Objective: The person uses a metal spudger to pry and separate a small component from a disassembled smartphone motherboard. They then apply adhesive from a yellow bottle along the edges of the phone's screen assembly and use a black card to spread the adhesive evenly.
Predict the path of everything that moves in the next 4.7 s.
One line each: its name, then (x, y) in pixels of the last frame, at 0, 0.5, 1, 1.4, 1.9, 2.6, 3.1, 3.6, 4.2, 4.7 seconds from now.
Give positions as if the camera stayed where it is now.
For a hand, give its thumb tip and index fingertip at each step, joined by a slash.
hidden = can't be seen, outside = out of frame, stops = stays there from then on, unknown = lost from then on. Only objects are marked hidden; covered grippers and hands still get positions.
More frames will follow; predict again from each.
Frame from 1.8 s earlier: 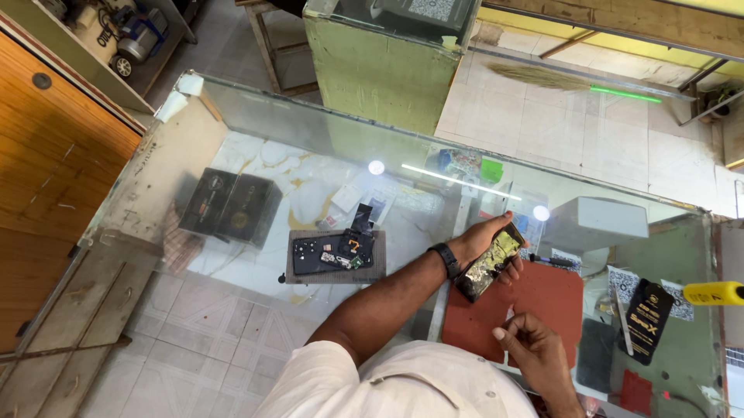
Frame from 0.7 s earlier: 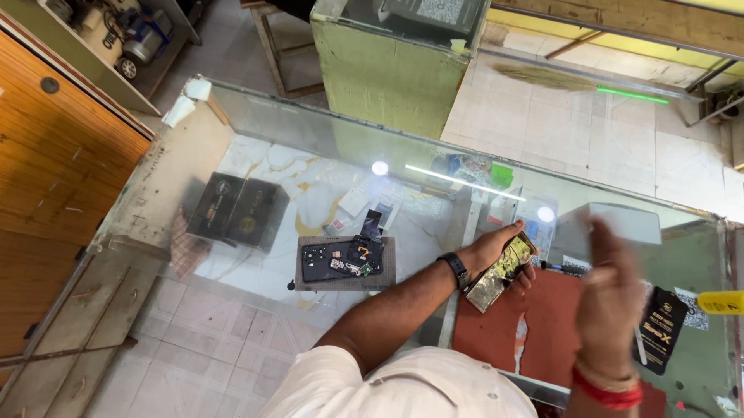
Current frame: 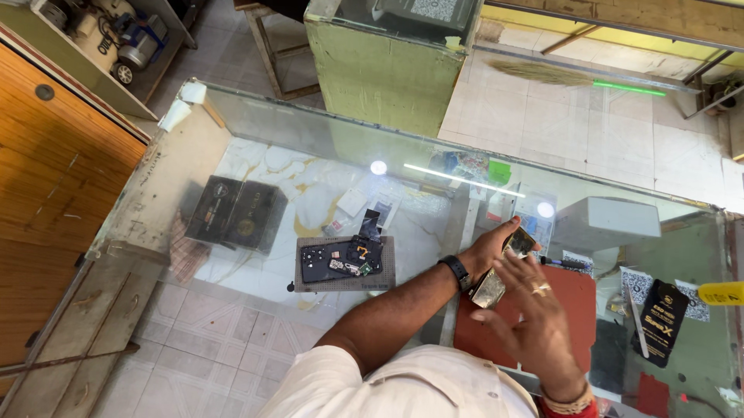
smartphone with cracked screen: (502, 268) (502, 270) (503, 270) (505, 265) (502, 271) (500, 270) (502, 269) (504, 277) (506, 277) (518, 290)
left hand: (519, 210)/(543, 241) (512, 215)/(536, 245) (514, 214)/(539, 246) (512, 215)/(538, 247) (511, 217)/(535, 249) (512, 217)/(536, 247) (505, 217)/(537, 245) (498, 225)/(540, 250) (489, 233)/(537, 249) (502, 261)/(549, 276)
right hand: (472, 312)/(496, 263) (697, 342)/(706, 261) (598, 299)/(646, 263) (462, 347)/(464, 307) (459, 355)/(461, 316) (630, 378)/(523, 328) (510, 340)/(521, 312) outside/(618, 323) outside/(608, 360) outside/(686, 384)

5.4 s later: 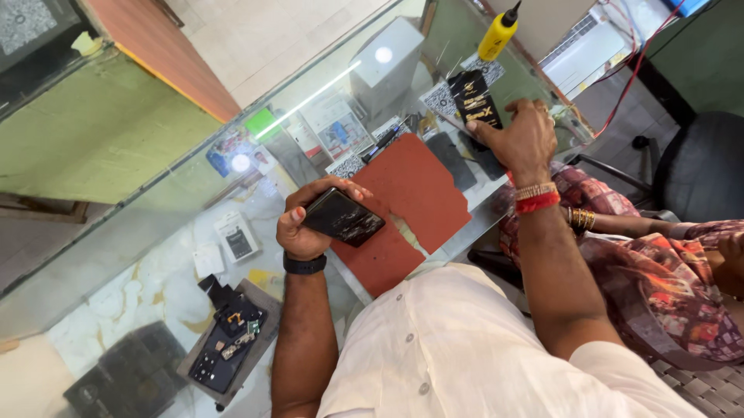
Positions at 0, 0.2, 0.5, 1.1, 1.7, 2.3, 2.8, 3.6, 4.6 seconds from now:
black card with gold lettering: (475, 107) (469, 107) (456, 115) (450, 110) (440, 100) (417, 248) (415, 185) (448, 191) (398, 197)
thin flat metal spudger: (460, 125) (461, 134) (463, 145) hidden hidden (431, 164) stops
left hand: (297, 210)/(345, 184) (300, 211)/(346, 184) (299, 208)/(344, 178) (297, 205)/(344, 174) (292, 209)/(337, 180) (282, 192)/(320, 167) (295, 189)/(340, 155) (299, 182)/(320, 171) (298, 185)/(315, 167)
right hand: (473, 128)/(511, 111) (464, 129)/(496, 107) (461, 136)/(487, 113) (440, 125)/(469, 99) (437, 122)/(454, 76) (427, 258)/(420, 251) (439, 201)/(448, 197) (439, 204)/(437, 201) (392, 199)/(393, 193)

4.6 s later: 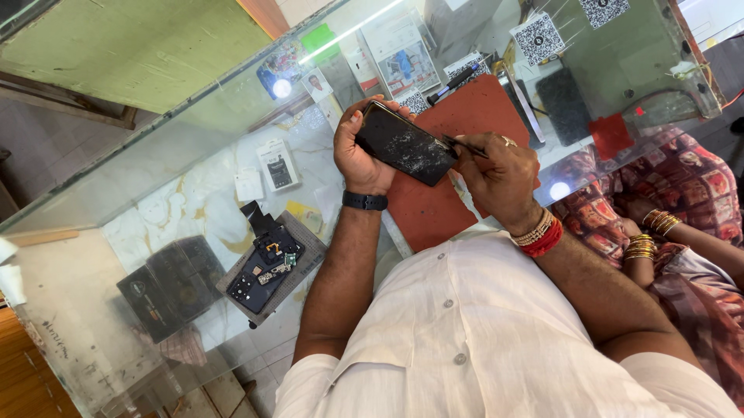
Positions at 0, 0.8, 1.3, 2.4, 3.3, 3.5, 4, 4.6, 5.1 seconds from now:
black card with gold lettering: (467, 146) (436, 163) (469, 125) (464, 126) (481, 126) (482, 131) (473, 161) (458, 174) (474, 131)
left hand: (356, 115)/(377, 97) (359, 115)/(376, 97) (359, 118)/(377, 101) (360, 122)/(381, 110) (361, 124)/(381, 112) (362, 123)/(383, 112) (358, 125)/(380, 110) (369, 125)/(389, 110) (368, 126)/(389, 113)
right hand: (460, 147)/(463, 141) (445, 157)/(444, 138) (451, 146)/(449, 134) (450, 158)/(448, 143) (448, 161)/(451, 148) (448, 161)/(452, 148) (448, 161)/(452, 154) (449, 163)/(445, 148) (440, 153)/(444, 144)

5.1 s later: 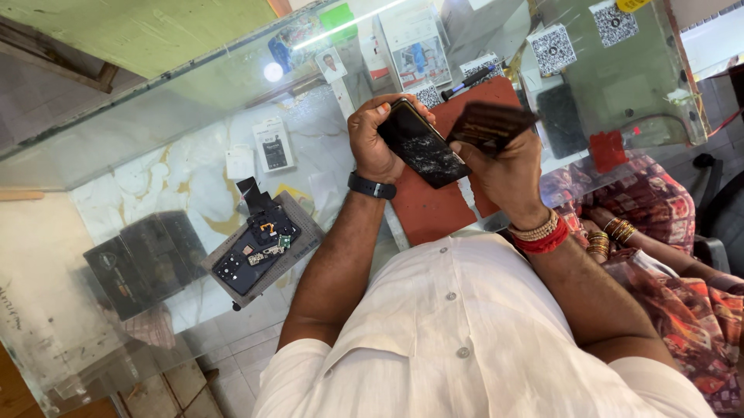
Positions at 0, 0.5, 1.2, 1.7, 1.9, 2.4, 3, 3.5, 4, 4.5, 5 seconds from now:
black card with gold lettering: (491, 127) (477, 131) (474, 94) (471, 80) (469, 81) (474, 83) (462, 112) (466, 116) (469, 134) (487, 122) (491, 127)
left hand: (384, 110)/(408, 99) (387, 111)/(408, 102) (390, 113)/(410, 105) (391, 113)/(411, 105) (390, 113)/(408, 105) (391, 113)/(410, 106) (388, 121)/(404, 113) (392, 116)/(409, 109) (393, 116)/(410, 108) stops
right hand: (454, 145)/(459, 137) (450, 141)/(455, 134) (453, 147)/(450, 133) (449, 146)/(449, 130) (447, 146)/(447, 127) (448, 148)/(449, 132) (449, 152)/(448, 135) (448, 156)/(444, 134) (451, 153)/(457, 148) (449, 150)/(453, 138) (446, 145)/(452, 139)

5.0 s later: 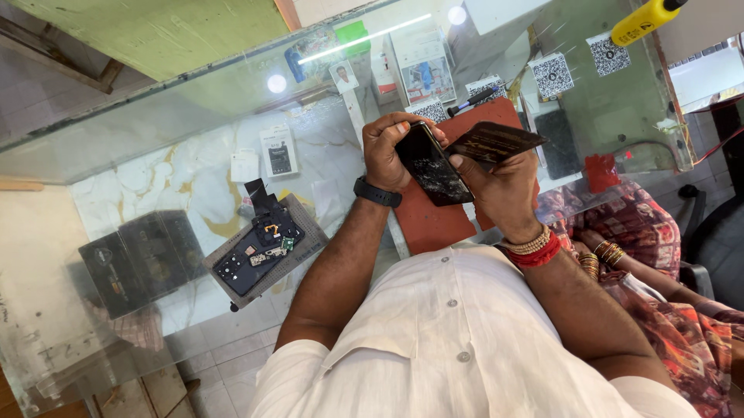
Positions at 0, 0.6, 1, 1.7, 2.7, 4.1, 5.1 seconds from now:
black card with gold lettering: (494, 143) (491, 127) (494, 157) (498, 170) (495, 141) (499, 148) (492, 175)
right hand: (451, 158)/(457, 152) (452, 167)/(457, 144) (453, 169)/(458, 162) (454, 174)/(456, 164) (452, 162)/(457, 152) (450, 164)/(459, 155) (450, 173)/(452, 161)

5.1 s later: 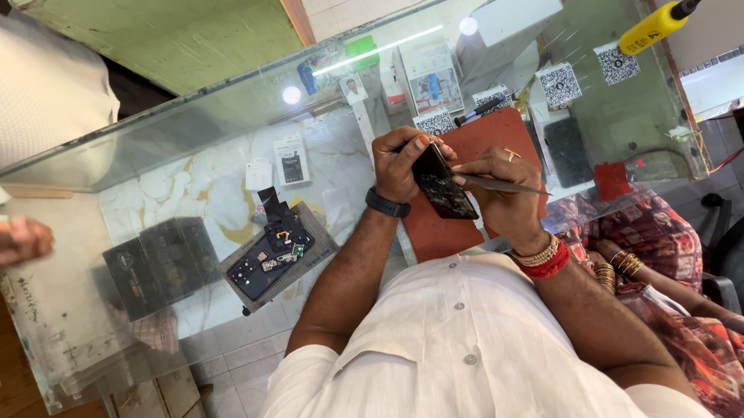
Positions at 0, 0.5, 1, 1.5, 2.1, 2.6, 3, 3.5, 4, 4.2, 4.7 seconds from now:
black card with gold lettering: (498, 183) (502, 165) (498, 148) (493, 138) (484, 145) (494, 153) (486, 154) (495, 142) (493, 148) (504, 148) (497, 141)
right hand: (456, 181)/(457, 170) (462, 171)/(468, 164) (457, 173)/(465, 150) (466, 171)/(467, 152) (464, 172)/(464, 151) (465, 163)/(470, 146) (462, 160)/(463, 155) (460, 162)/(461, 151) (463, 160)/(466, 146) (466, 157)/(469, 152) (459, 171)/(475, 144)

